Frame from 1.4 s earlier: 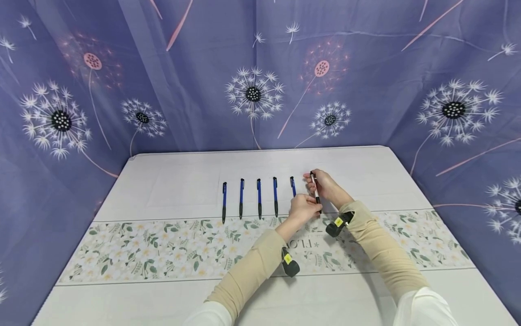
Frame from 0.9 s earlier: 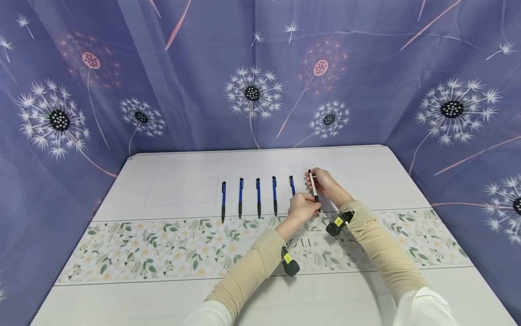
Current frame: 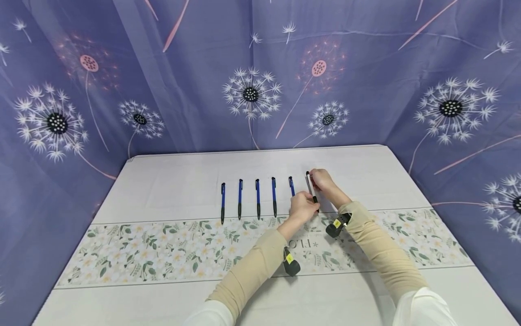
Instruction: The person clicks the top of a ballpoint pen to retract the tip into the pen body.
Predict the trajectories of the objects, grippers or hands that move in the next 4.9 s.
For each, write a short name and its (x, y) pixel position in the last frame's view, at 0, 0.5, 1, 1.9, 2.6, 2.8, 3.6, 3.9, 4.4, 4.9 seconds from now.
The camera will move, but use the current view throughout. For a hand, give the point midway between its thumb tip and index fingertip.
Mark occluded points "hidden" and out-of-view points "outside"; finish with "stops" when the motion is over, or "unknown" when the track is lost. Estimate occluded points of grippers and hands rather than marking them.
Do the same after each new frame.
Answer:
left hand: (319, 201) (318, 204) (318, 207) (317, 199) (314, 193) (312, 191) (303, 186) (295, 184) (282, 182) (279, 182)
right hand: (315, 176) (316, 178) (315, 180) (312, 171) (309, 166) (308, 165) (311, 161) (313, 161) stops

